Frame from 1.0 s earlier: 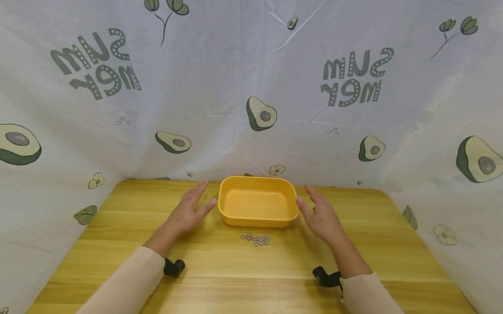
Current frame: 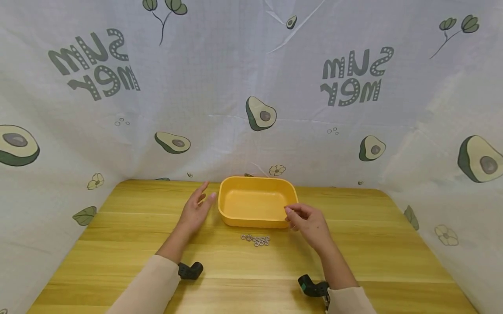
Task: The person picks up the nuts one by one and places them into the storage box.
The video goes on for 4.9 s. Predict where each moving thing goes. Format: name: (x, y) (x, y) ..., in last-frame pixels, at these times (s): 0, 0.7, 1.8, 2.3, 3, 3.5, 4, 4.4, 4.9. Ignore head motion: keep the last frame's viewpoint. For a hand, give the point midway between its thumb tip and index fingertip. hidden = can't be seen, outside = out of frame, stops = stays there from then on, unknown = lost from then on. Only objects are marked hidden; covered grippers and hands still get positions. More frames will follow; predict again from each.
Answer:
small silver hex nut: (267, 239) (267, 239) (267, 239) (266, 238) (265, 225) (262, 206) (258, 200) stops
left hand: (219, 187) (223, 191) (232, 193) stops
right hand: (295, 211) (278, 243) (275, 243) (275, 242) (274, 231) (272, 212) (267, 202) (267, 201) (265, 199)

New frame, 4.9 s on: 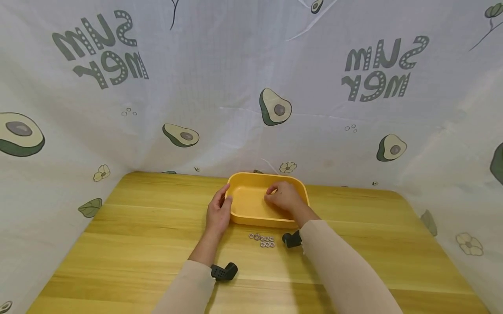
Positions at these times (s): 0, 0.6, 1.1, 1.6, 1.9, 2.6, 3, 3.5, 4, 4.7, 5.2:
small silver hex nut: (271, 239) (271, 239) (271, 239) (271, 239) (271, 239) (272, 239) (273, 240) (273, 239) (274, 235) (280, 220) (278, 201)
right hand: (275, 198) (273, 195) (277, 208) (283, 231) (287, 243) (282, 245) (281, 245) (282, 244) (283, 242) (290, 224) (288, 205)

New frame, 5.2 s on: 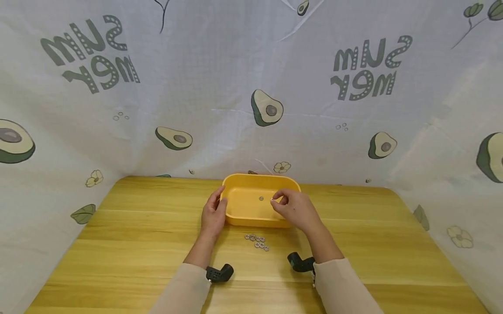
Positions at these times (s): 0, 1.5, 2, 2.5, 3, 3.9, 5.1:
right hand: (282, 204) (274, 200) (270, 195) (269, 204) (273, 223) (277, 253) (278, 245)

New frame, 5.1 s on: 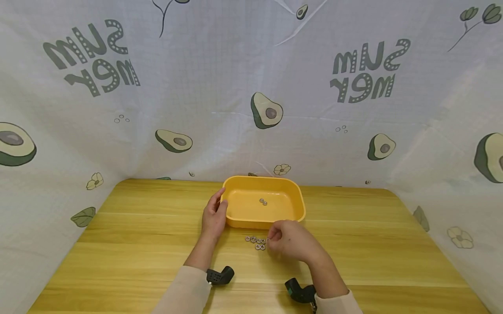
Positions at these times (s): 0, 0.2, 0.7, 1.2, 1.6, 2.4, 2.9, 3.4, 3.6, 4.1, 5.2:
small silver hex nut: (268, 241) (267, 236) (268, 223) (271, 215) (269, 204) (265, 199) (264, 198) hidden hidden hidden (265, 198)
right hand: (279, 246) (278, 241) (278, 228) (281, 219) (279, 208) (276, 201) (274, 199) (274, 194) (272, 194) (266, 195) (275, 219)

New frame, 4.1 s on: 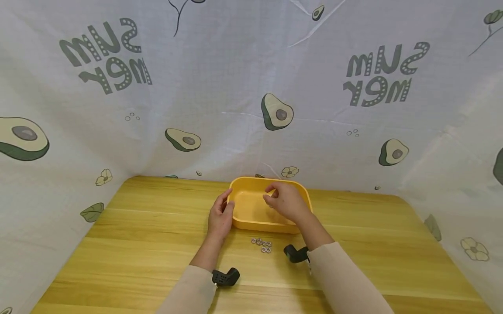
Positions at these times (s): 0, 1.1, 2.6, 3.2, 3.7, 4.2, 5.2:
small silver hex nut: (269, 244) (269, 244) (269, 244) (270, 245) (271, 242) (277, 233) (281, 210)
right hand: (274, 197) (282, 223) (279, 249) (278, 250) (280, 247) (286, 239) (290, 213)

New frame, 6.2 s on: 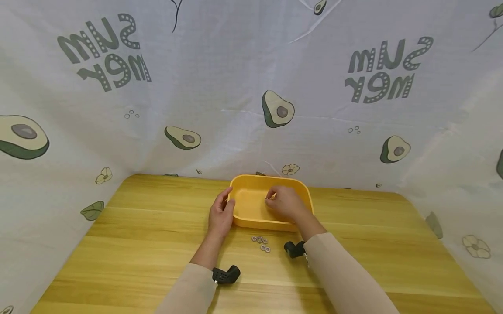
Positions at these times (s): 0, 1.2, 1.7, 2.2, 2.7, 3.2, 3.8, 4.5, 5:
right hand: (277, 202) (269, 200) (270, 196) (272, 197) (277, 204) (286, 215) (290, 238) (278, 253) (277, 254)

